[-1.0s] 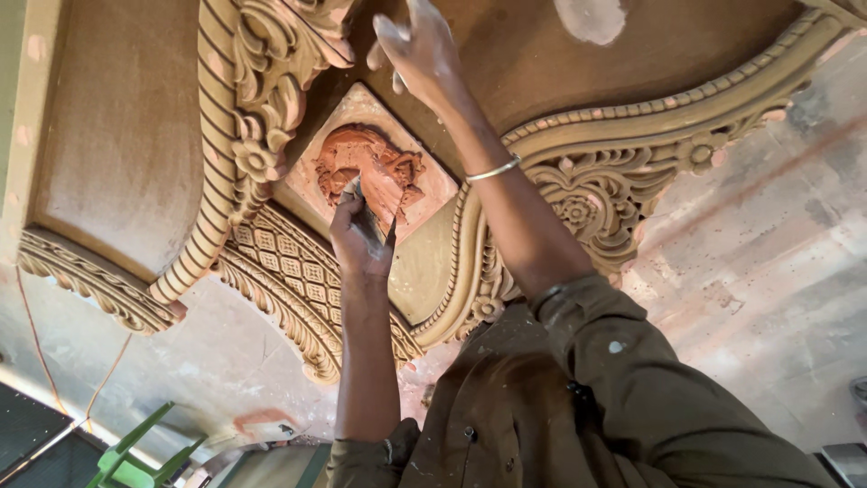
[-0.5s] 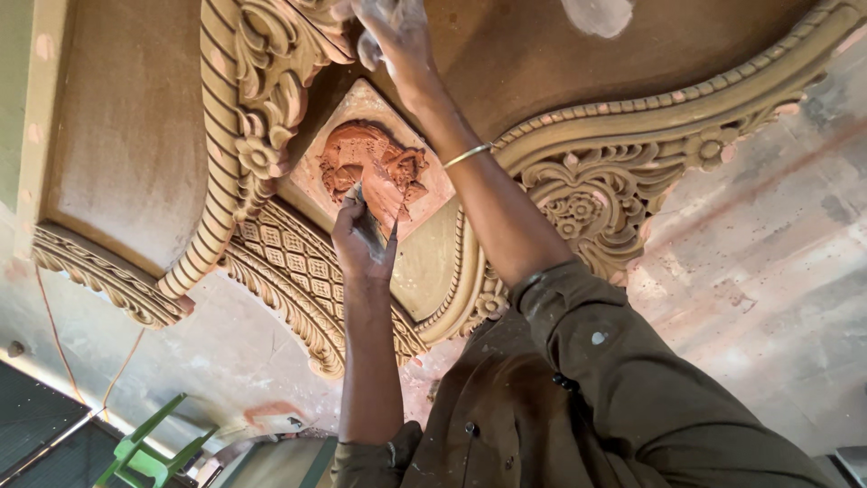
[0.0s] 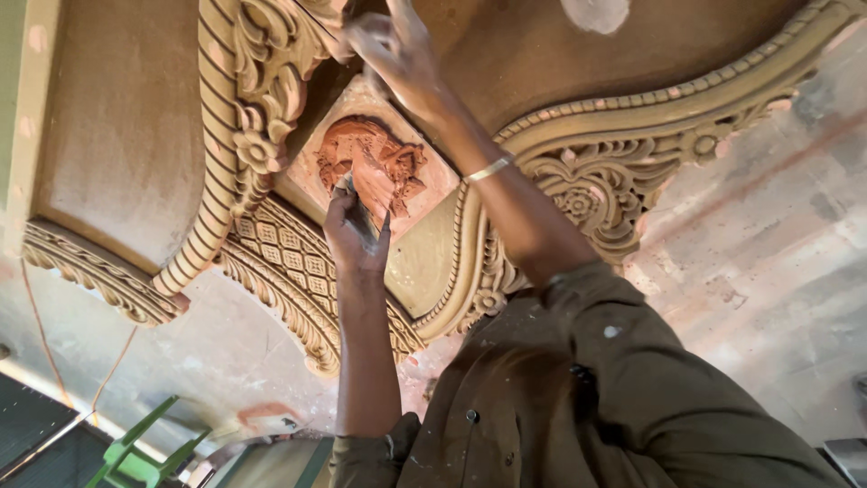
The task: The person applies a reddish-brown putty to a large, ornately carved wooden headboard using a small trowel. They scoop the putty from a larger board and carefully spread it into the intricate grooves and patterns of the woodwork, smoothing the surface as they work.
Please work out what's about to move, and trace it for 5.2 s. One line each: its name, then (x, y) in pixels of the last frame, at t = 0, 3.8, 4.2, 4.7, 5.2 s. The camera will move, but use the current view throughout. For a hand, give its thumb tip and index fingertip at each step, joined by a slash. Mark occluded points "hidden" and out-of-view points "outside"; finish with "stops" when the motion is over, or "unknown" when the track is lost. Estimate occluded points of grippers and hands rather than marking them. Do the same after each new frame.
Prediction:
small flat metal putty scraper: (370, 194) (382, 237) (493, 243) (662, 249) (528, 156)
left hand: (352, 199)/(357, 171) (347, 243)/(355, 225) (456, 247)/(458, 224) (605, 248)/(610, 223) (502, 182)/(492, 166)
right hand: (354, 44)/outside (374, 16)/outside (535, 276)/(462, 253) (773, 250)/(674, 248) (619, 104)/(556, 121)

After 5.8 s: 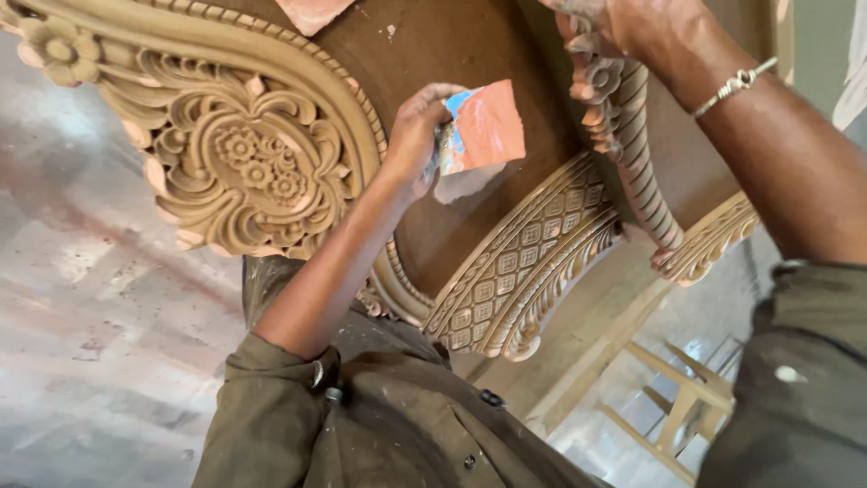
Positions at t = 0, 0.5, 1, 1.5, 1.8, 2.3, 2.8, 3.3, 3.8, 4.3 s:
small flat metal putty scraper: (481, 129) (471, 139) (458, 139) (464, 141) (462, 138) (464, 139) (498, 142) (467, 114) (444, 136) (482, 140)
left hand: (451, 106)/(467, 95) (443, 121)/(455, 110) (432, 122)/(443, 112) (435, 124)/(448, 114) (435, 122)/(448, 112) (436, 121)/(448, 112) (473, 123)/(487, 105) (448, 102)/(461, 81) (418, 120)/(431, 106) (460, 122)/(475, 114)
right hand: (581, 38)/(557, 1) (588, 39)/(567, 9) (584, 61)/(554, 21) (613, 29)/(580, 2) (598, 7)/outside (591, 56)/outside (544, 166)/(519, 97) (555, 167)/(520, 120) (605, 26)/(555, 3) (597, 101)/(568, 67)

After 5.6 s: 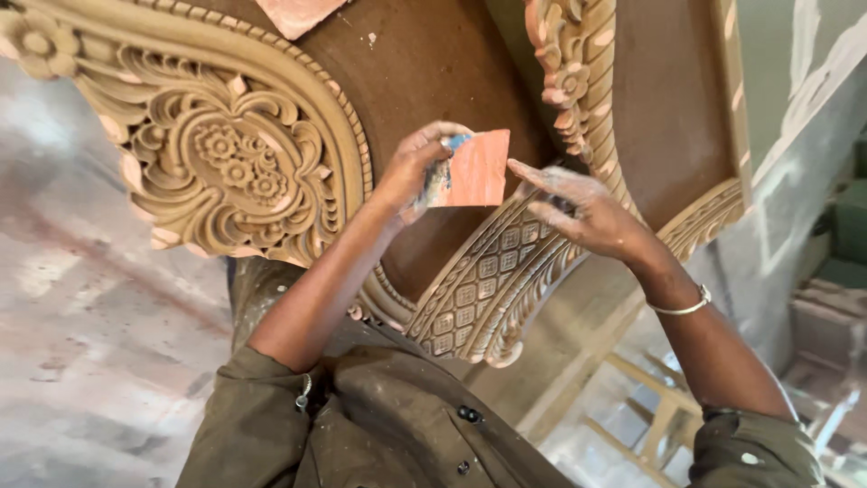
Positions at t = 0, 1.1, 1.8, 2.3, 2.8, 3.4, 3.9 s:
small flat metal putty scraper: (469, 171) (315, 43) (255, 48) (233, 31) (246, 2) (236, 14) (235, 4)
left hand: (453, 148)/(469, 134) outside (218, 3)/outside outside outside outside outside
right hand: (529, 209)/(512, 151) outside outside outside outside outside outside

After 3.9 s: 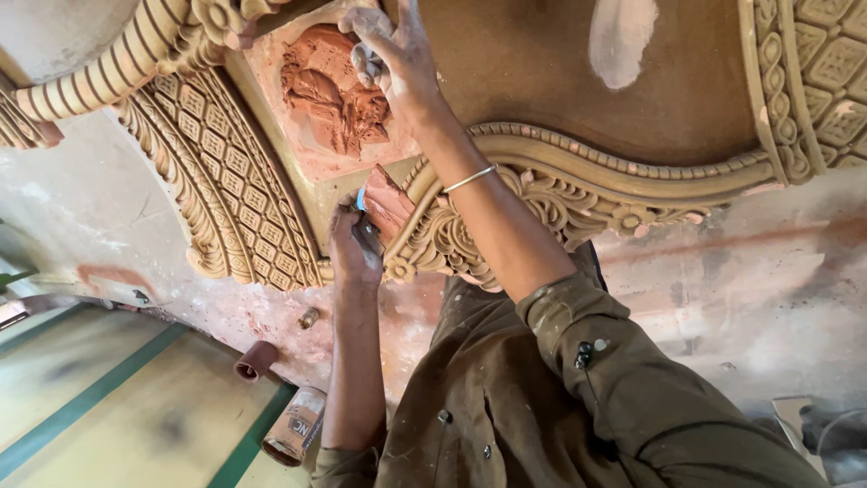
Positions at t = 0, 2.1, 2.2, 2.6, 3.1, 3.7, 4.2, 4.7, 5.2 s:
small flat metal putty scraper: (383, 203) (379, 206) (380, 199) (387, 195) (394, 169) (367, 162) (362, 192) (373, 189) (372, 198)
left hand: (353, 213)/(355, 192) (350, 211)/(354, 185) (350, 209)/(354, 186) (357, 196)/(355, 189) (368, 161)/(374, 144) (330, 147)/(345, 129) (336, 185)/(345, 171) (344, 187)/(352, 170) (337, 191)/(347, 178)

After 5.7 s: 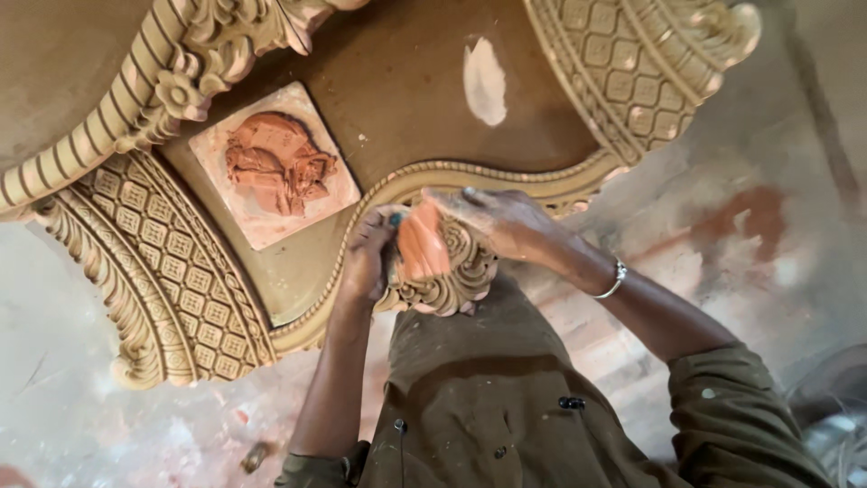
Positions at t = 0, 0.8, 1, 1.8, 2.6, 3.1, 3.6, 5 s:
small flat metal putty scraper: (419, 244) (547, 312) (557, 313) (567, 338) (511, 342) (597, 364) (592, 363) (648, 367)
left hand: (392, 227)/(403, 210) (520, 297)/(529, 277) (525, 298)/(538, 283) (540, 325)/(554, 311) (481, 334)/(491, 318) (563, 351)/(578, 332) (567, 349)/(580, 334) (613, 341)/(632, 329)
right hand: (468, 228)/(428, 192) (610, 305)/(576, 286) (639, 313)/(612, 293) (611, 357)/(565, 345) (635, 433)/(579, 402) (613, 366)/(618, 358) (708, 373)/(662, 361) (675, 420)/(702, 340)

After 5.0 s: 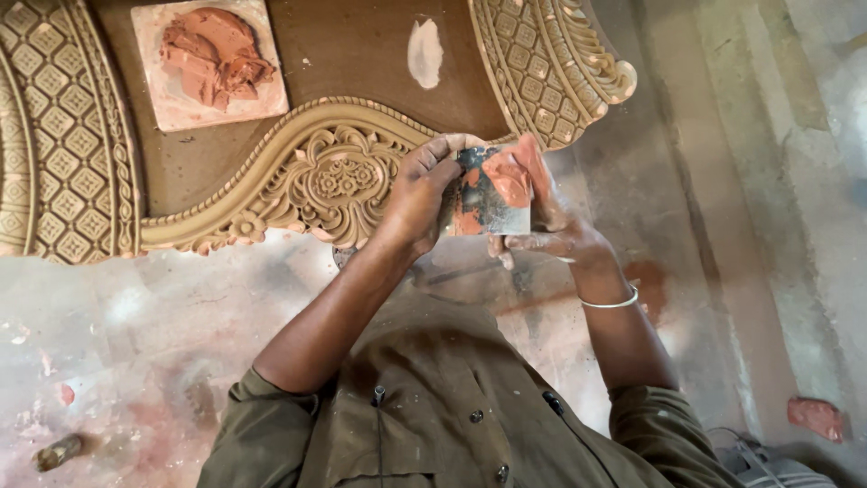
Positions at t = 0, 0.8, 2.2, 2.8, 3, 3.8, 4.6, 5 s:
small flat metal putty scraper: (490, 192) (460, 202) (396, 260) (340, 273) (300, 271) (228, 274) (251, 285) (260, 244)
left hand: (464, 159)/(480, 146) (437, 175)/(452, 161) (374, 243)/(387, 228) (314, 263)/(320, 248) (273, 273)/(276, 259) (213, 296)/(201, 282) (241, 309)/(229, 299) (246, 262)/(235, 249)
right hand: (508, 253)/(530, 145) (500, 217)/(503, 157) (434, 283)/(415, 234) (376, 275)/(345, 264) (335, 275)/(303, 271) (186, 223)/(179, 225) (193, 221)/(180, 230) (240, 208)/(199, 233)

